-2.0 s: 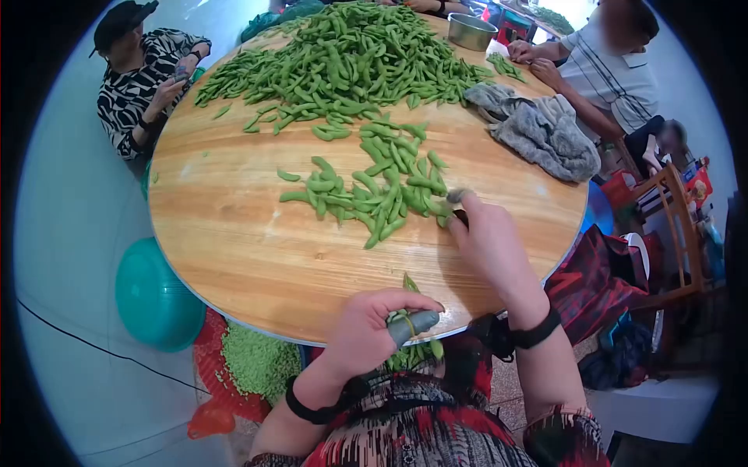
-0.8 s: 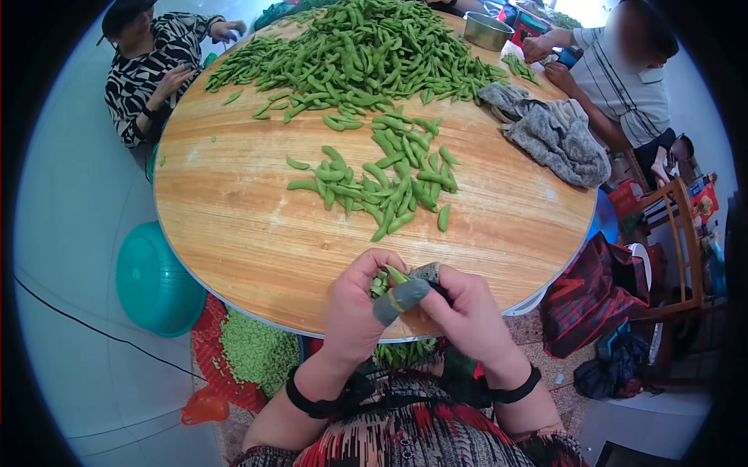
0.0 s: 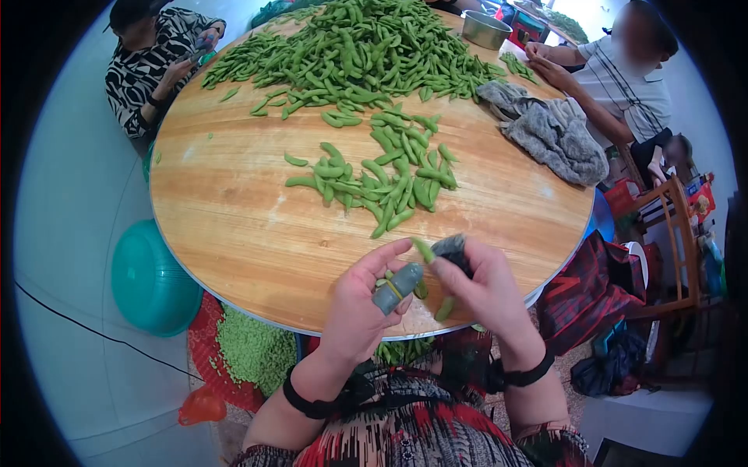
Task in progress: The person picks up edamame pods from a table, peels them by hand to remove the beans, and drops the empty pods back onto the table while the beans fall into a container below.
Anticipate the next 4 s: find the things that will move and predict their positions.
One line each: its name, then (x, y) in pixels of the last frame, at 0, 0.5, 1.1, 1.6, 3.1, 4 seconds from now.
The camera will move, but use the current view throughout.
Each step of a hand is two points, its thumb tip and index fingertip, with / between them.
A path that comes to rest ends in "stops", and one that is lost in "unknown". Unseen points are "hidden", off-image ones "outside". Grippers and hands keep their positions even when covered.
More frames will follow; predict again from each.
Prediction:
green edamame pod: (423, 250) (410, 284) (389, 275) hidden hidden hidden
green edamame pod: hidden hidden hidden (391, 260) (399, 272) (397, 277)
handful of shelled beans: (383, 281) (374, 285) (349, 271) hidden (362, 274) hidden
left hand: (414, 280)/(414, 249) (407, 283)/(402, 267) (373, 277)/(374, 256) (399, 296)/(408, 264) (390, 275)/(392, 252) (343, 259)/(354, 235)
right hand: (435, 268)/(440, 259) (431, 288)/(427, 309) (409, 273)/(412, 277) (411, 277)/(414, 271) (410, 277)/(417, 292) (413, 247)/(427, 244)

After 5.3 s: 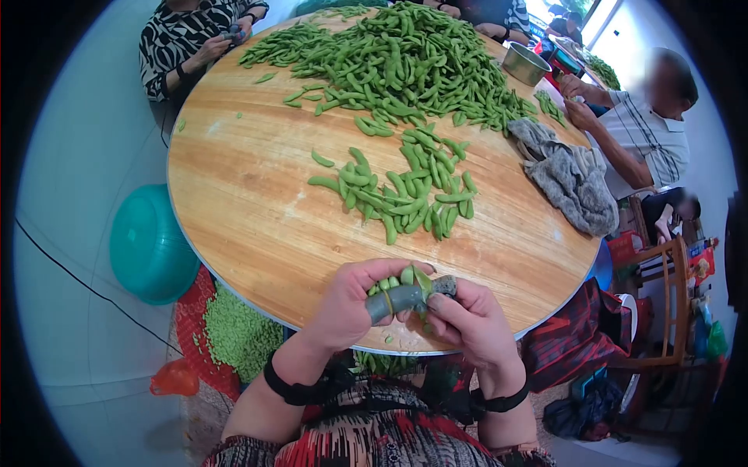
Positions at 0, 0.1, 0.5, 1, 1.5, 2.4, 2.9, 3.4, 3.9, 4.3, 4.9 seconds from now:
green edamame pod: (421, 284) (420, 283) (429, 312) (427, 277) hidden hidden hidden hidden hidden hidden hidden
green edamame pod: hidden hidden hidden hidden (440, 223) (430, 296) (426, 314) (408, 299) hidden hidden hidden
green edamame pod: hidden hidden hidden hidden hidden (458, 221) (458, 221) (458, 221) (447, 240) (438, 288) (427, 307)
green edamame pod: hidden hidden hidden hidden hidden (450, 225) (450, 225) (450, 225) (438, 242) (427, 262) (427, 262)
handful of shelled beans: (387, 284) (386, 284) (406, 303) (303, 281) hidden hidden hidden hidden hidden hidden hidden
left hand: (415, 304)/(421, 269) (414, 301)/(426, 262) (419, 308)/(437, 260) (332, 283)/(320, 260) (219, 320)/(208, 309) (427, 291)/(430, 283) (442, 318)/(441, 310) (395, 294)/(412, 280) (415, 320)/(433, 295) (433, 284)/(434, 278) (423, 287)/(425, 290)
right hand: (434, 297)/(427, 311) (437, 296)/(428, 312) (433, 283)/(425, 284) (440, 256)/(431, 268) (437, 240)/(459, 237) (450, 312)/(443, 335) (444, 325)/(441, 341) (432, 299)/(434, 309) (455, 258)/(468, 256) (441, 298)/(443, 298) (446, 310)/(440, 331)

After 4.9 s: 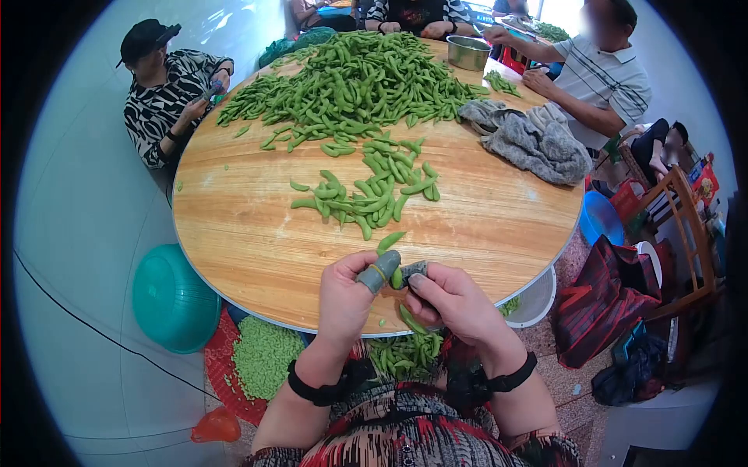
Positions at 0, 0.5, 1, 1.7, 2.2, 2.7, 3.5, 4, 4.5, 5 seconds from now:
green edamame pod: (397, 278) (388, 268) (386, 268) hidden hidden hidden hidden hidden hidden hidden
green edamame pod: (390, 242) (390, 242) (390, 242) (381, 261) (384, 287) (371, 269) hidden hidden hidden hidden
green edamame pod: hidden hidden hidden (358, 223) (358, 223) (358, 223) (393, 238) (360, 269) (372, 273) (381, 272)
handful of shelled beans: (366, 285) (369, 281) hidden hidden hidden (339, 269) (343, 274) (346, 277) (361, 284) (357, 278)
left hand: (390, 261)/(393, 264) (393, 275)/(396, 272) (378, 277)/(391, 250) (375, 271)/(383, 256) (376, 283)/(384, 273) (360, 270)/(361, 249) (384, 293)/(397, 280) (367, 270)/(370, 263) (394, 284)/(387, 278) (378, 280)/(386, 249)
right hand: (414, 276)/(416, 298) (404, 282)/(402, 298) (402, 265)/(414, 275) (396, 272)/(406, 284) (402, 281)/(404, 302) (382, 270)/(390, 290) (412, 251)/(423, 250) (397, 282)/(394, 301) (398, 283)/(399, 293) (409, 274)/(402, 287)

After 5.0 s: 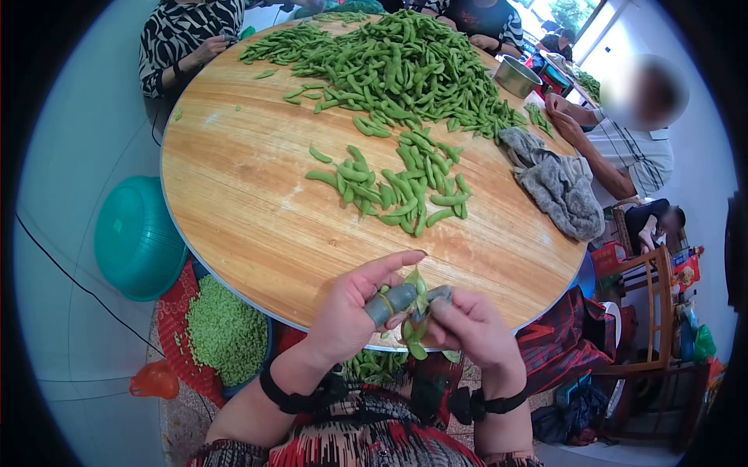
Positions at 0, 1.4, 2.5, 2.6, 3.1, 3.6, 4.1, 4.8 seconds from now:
green edamame pod: hidden (428, 226) (402, 270) (399, 270) (410, 292) (415, 339) (416, 315) hidden
handful of shelled beans: (385, 290) (364, 297) (384, 284) (383, 284) (397, 297) hidden hidden hidden
left hand: (411, 299)/(423, 264) (372, 272)/(384, 258) (423, 291)/(420, 273) (420, 287)/(415, 262) (415, 294)/(424, 247) (427, 318)/(436, 278) (415, 302)/(418, 287) (388, 266)/(397, 244)
right hand: (441, 298)/(427, 309) (437, 241)/(454, 241) (422, 299)/(421, 310) (424, 292)/(426, 305) (430, 270)/(424, 273) (439, 294)/(435, 296) (436, 288)/(436, 289) (420, 251)/(432, 255)

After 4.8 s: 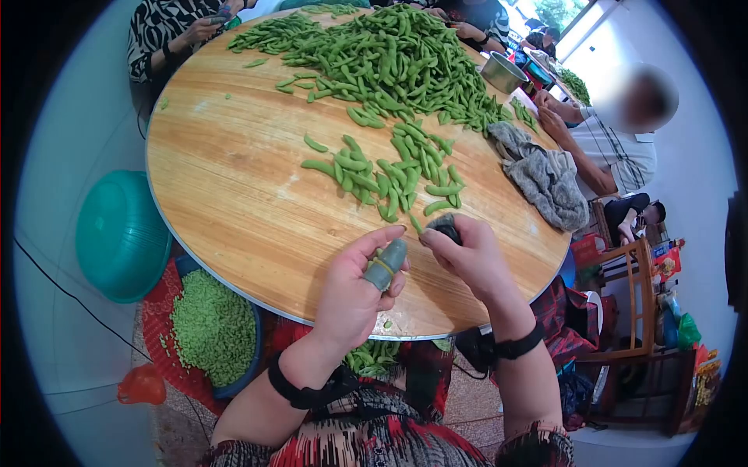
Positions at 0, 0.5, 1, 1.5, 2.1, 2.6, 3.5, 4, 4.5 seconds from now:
green edamame pod: (416, 224) (414, 268) (415, 273) (415, 264) (425, 284) (427, 283) (394, 269) (421, 289) hidden
green edamame pod: hidden hidden hidden hidden hidden hidden (405, 195) (416, 221) (429, 260)
handful of shelled beans: hidden (375, 273) (392, 282) (390, 275) (388, 276) (382, 269) (357, 254) (369, 274) (382, 252)
left hand: (395, 253)/(402, 231) (408, 272)/(409, 257) (429, 286)/(426, 275) (422, 284)/(428, 262) (413, 277)/(416, 260) (408, 272)/(411, 258) (382, 256)/(387, 244) (390, 273)/(401, 250) (411, 249)/(411, 245)
right hand: (422, 239)/(432, 243) (441, 279)/(435, 298) (429, 289)/(423, 296) (434, 272)/(438, 281) (436, 295)/(438, 309) (451, 284)/(446, 306) (424, 242)/(434, 256) (427, 236)/(439, 231) (440, 266)/(438, 291)

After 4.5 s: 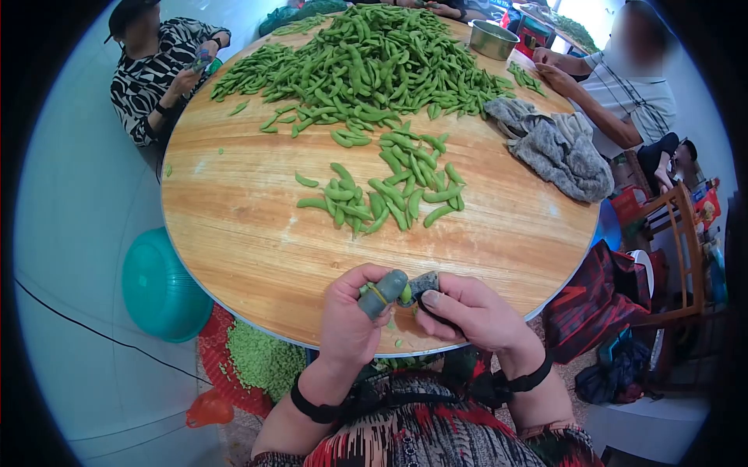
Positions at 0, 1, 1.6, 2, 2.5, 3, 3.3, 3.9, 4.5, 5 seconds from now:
green edamame pod: (406, 293) (379, 270) (383, 262) hidden hidden hidden hidden hidden hidden hidden
green edamame pod: hidden hidden hidden (363, 225) (375, 265) (397, 277) (395, 278) (345, 261) (284, 305) (284, 305)
green edamame pod: hidden hidden hidden hidden (405, 231) (405, 231) (405, 231) (405, 233) (401, 294) (397, 302)
handful of shelled beans: (366, 288) (362, 299) (295, 308) hidden hidden hidden hidden hidden hidden hidden
left hand: (393, 281)/(395, 274) (369, 273)/(374, 260) (279, 285)/(297, 263) (223, 333)/(217, 323) (365, 274)/(384, 256) (401, 273)/(399, 264) (412, 287)/(412, 275) (340, 272)/(352, 242) (383, 289)/(392, 267) (386, 300)/(391, 290)
right hand: (425, 292)/(427, 316) (396, 276)/(402, 281) (403, 256)/(419, 256) (393, 227)/(392, 209) (395, 268)/(406, 277) (420, 284)/(421, 301) (419, 291)/(419, 301) (417, 240)/(431, 242) (408, 289)/(404, 302) (412, 296)/(412, 314)

